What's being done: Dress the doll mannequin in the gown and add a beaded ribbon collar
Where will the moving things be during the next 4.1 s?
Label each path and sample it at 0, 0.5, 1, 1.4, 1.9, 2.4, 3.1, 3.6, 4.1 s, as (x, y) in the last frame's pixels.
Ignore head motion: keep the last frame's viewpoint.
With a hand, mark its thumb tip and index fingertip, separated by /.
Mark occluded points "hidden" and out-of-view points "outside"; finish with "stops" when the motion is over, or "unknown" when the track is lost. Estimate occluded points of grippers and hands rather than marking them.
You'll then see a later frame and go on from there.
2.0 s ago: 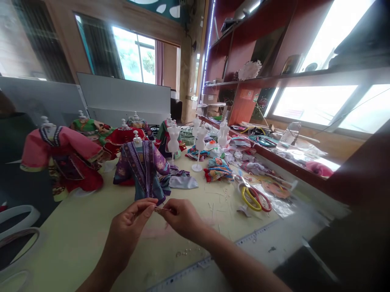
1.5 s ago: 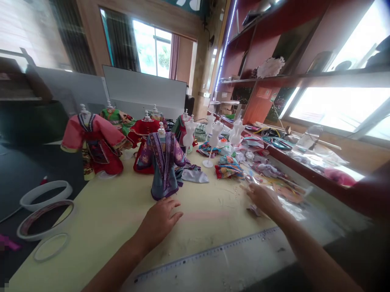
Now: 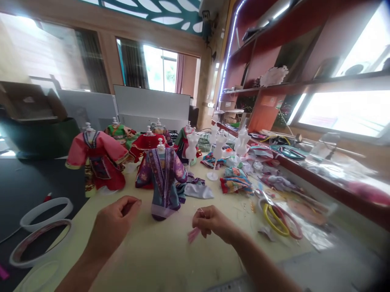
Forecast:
small pink tassel with thread: (194, 233) (187, 236) (186, 243) (188, 238) (187, 239) (188, 237) (188, 235) (189, 234) (189, 233)
left hand: (141, 203)/(138, 207) (187, 243)/(188, 227) (185, 237)/(184, 229) (181, 231)/(178, 235) (184, 233)/(185, 236) (188, 229)/(188, 244) (189, 226)/(186, 242) (186, 225)/(186, 238) unknown
right hand: (192, 222)/(194, 229) (181, 246)/(185, 251) (186, 237)/(187, 241) (187, 233)/(188, 238) (185, 231)/(188, 237) (186, 227)/(188, 233) (185, 227)/(187, 232) (186, 225)/(188, 230) (187, 227)/(187, 228)

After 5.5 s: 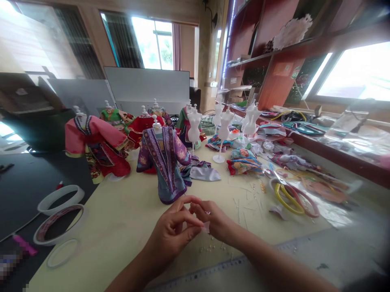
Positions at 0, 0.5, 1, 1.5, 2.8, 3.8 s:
small pink tassel with thread: (206, 228) (199, 227) (191, 226) (194, 224) (188, 227) (206, 195)
left hand: (201, 227)/(205, 230) (203, 223)/(205, 226) (190, 210)/(190, 213) (188, 208)/(187, 213) (184, 207)/(182, 213) (188, 207)/(190, 209)
right hand: (192, 214)/(195, 221) (192, 227)/(193, 232) (189, 210)/(187, 210) (189, 209)/(192, 213) (190, 217)/(188, 220) (210, 182)/(211, 188)

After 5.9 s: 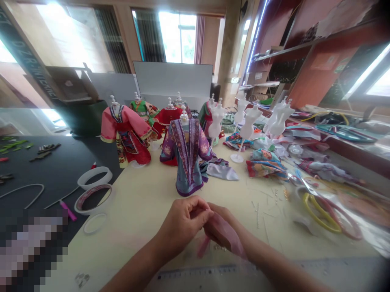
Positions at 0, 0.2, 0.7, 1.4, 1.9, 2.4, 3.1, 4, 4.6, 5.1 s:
small pink tassel with thread: (205, 243) (203, 220) (209, 204) (214, 202) (217, 203) (220, 204) (218, 202) (211, 200) (204, 201) (207, 202)
left hand: (211, 210)/(209, 215) (195, 193)/(193, 197) (202, 201)/(205, 205) (206, 208)/(209, 209) (207, 209)/(212, 208) (208, 211)/(214, 210) (207, 212)/(212, 200) (203, 207)/(209, 210) (205, 201)/(204, 205) (201, 206)/(206, 209)
right hand: (199, 217)/(198, 224) (197, 222)/(194, 225) (212, 209)/(204, 207) (210, 202)/(215, 215) (209, 204)/(211, 212) (211, 210)/(211, 214) (209, 208)/(212, 215) (208, 203)/(210, 212) (218, 206)/(219, 197) (205, 213)/(207, 218)

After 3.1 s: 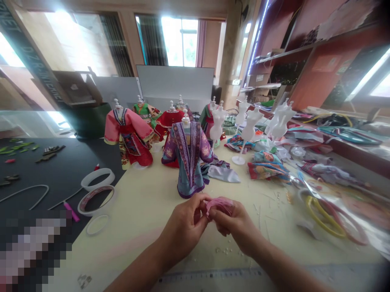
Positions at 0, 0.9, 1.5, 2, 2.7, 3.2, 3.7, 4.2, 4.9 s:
small pink tassel with thread: (219, 204) (213, 202) (206, 203) (208, 204) (208, 193) (203, 198) (202, 202) (203, 204) (207, 209)
left hand: (209, 214)/(213, 202) (204, 209)/(211, 212) (206, 203)/(205, 207) (202, 208)/(207, 211) (205, 207)/(207, 191) (205, 207)/(205, 182) (202, 207)/(202, 183) (202, 207)/(203, 184) (207, 209)/(207, 190)
right hand: (210, 210)/(213, 218) (209, 205)/(211, 214) (219, 209)/(221, 199) (207, 215)/(208, 220) (210, 207)/(212, 212) (206, 206)/(207, 211) (206, 210)/(205, 212) (206, 210)/(207, 214) (208, 206)/(211, 215)

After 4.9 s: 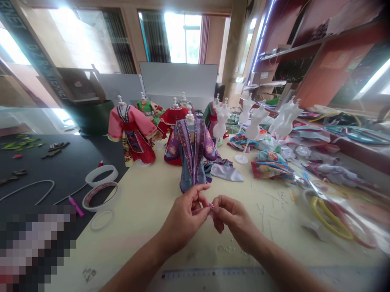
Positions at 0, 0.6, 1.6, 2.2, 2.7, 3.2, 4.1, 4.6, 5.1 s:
small pink tassel with thread: (210, 208) (211, 207) (211, 220) (212, 225) (212, 224) (211, 215) (210, 211) (204, 212) (206, 208)
left hand: (211, 207)/(210, 188) (209, 209)/(216, 205) (214, 204)/(214, 212) (215, 203)/(212, 212) (215, 203)/(213, 210) (213, 204)/(214, 212) (214, 203)/(213, 209) (208, 202)/(205, 209) (207, 197)/(202, 204)
right hand: (212, 205)/(214, 213) (211, 204)/(215, 215) (215, 202)/(218, 211) (216, 205)/(221, 210) (218, 210)/(219, 216) (218, 207)/(216, 214) (214, 204)/(213, 208) (214, 204)/(213, 201) (216, 205)/(212, 205)

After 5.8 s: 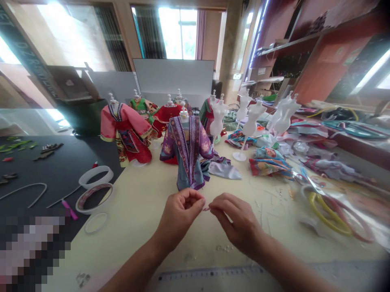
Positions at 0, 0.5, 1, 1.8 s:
left hand: (206, 199)/(205, 203) (212, 206)/(212, 205) (215, 209)/(211, 209) (211, 205)/(210, 207)

